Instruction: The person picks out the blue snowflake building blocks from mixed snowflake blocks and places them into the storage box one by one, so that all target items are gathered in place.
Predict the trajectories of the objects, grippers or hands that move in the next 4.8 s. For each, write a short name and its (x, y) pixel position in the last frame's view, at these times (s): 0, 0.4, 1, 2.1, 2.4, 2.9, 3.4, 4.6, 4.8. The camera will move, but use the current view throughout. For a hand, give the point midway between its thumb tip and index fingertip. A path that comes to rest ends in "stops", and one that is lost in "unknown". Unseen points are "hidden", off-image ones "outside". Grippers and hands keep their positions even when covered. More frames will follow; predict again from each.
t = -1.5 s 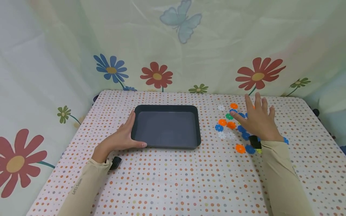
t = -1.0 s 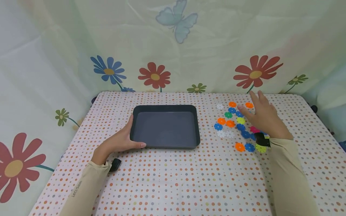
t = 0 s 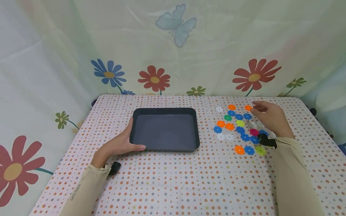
blue snowflake block: (218, 130) (218, 130) (218, 130) (218, 129) (218, 128) (215, 123) (202, 119) (158, 116) (153, 115)
right hand: (261, 107) (255, 108) (229, 119) (225, 128) (226, 125) (223, 120) (211, 115) (167, 115) (163, 114)

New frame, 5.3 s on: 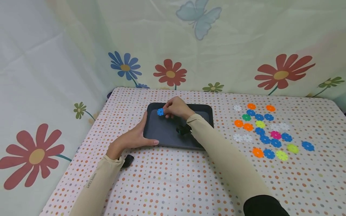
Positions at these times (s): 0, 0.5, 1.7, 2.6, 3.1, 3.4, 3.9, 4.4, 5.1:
right hand: (171, 112) (166, 113) (165, 114) (177, 102) (198, 99) (210, 98) (229, 99) (243, 99) (258, 108)

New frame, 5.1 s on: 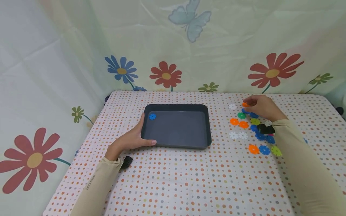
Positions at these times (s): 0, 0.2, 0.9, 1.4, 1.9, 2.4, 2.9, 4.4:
blue snowflake block: (245, 111) (245, 111) (246, 110) (242, 108) (229, 105) (218, 105) (202, 109) (164, 114)
right hand: (252, 106) (253, 108) (255, 110) (252, 105) (239, 103) (227, 103) (211, 106) (173, 112)

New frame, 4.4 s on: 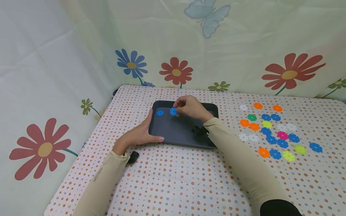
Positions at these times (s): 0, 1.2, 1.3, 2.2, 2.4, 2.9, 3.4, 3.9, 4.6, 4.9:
blue snowflake block: (174, 112) (158, 120) stops
right hand: (182, 110) (167, 118) (167, 118) (167, 119) (167, 118) (174, 113) (185, 110) (203, 107) (232, 103) (244, 102)

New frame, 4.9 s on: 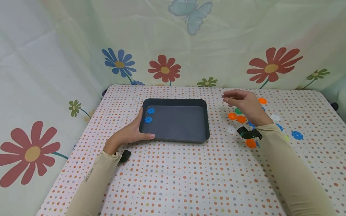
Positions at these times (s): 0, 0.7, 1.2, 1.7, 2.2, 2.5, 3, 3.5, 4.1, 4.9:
blue snowflake block: (251, 124) (251, 124) (251, 124) (251, 124) (251, 124) (252, 122) (251, 122) (250, 122) (246, 119) (224, 113)
right hand: (230, 97) (247, 97) (256, 107) (259, 118) (261, 123) (262, 123) (260, 122) (258, 121) (256, 117) (233, 111)

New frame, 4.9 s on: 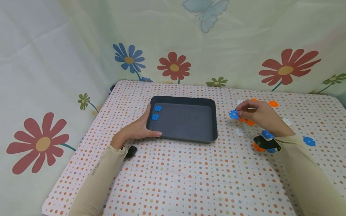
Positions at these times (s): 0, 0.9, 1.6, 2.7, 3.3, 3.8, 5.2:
blue snowflake block: (234, 114) (210, 110) (193, 112) (170, 118) (160, 124) (155, 126) (154, 127)
right hand: (243, 112) (220, 108) (203, 110) (179, 116) (170, 121) (166, 123) (165, 123)

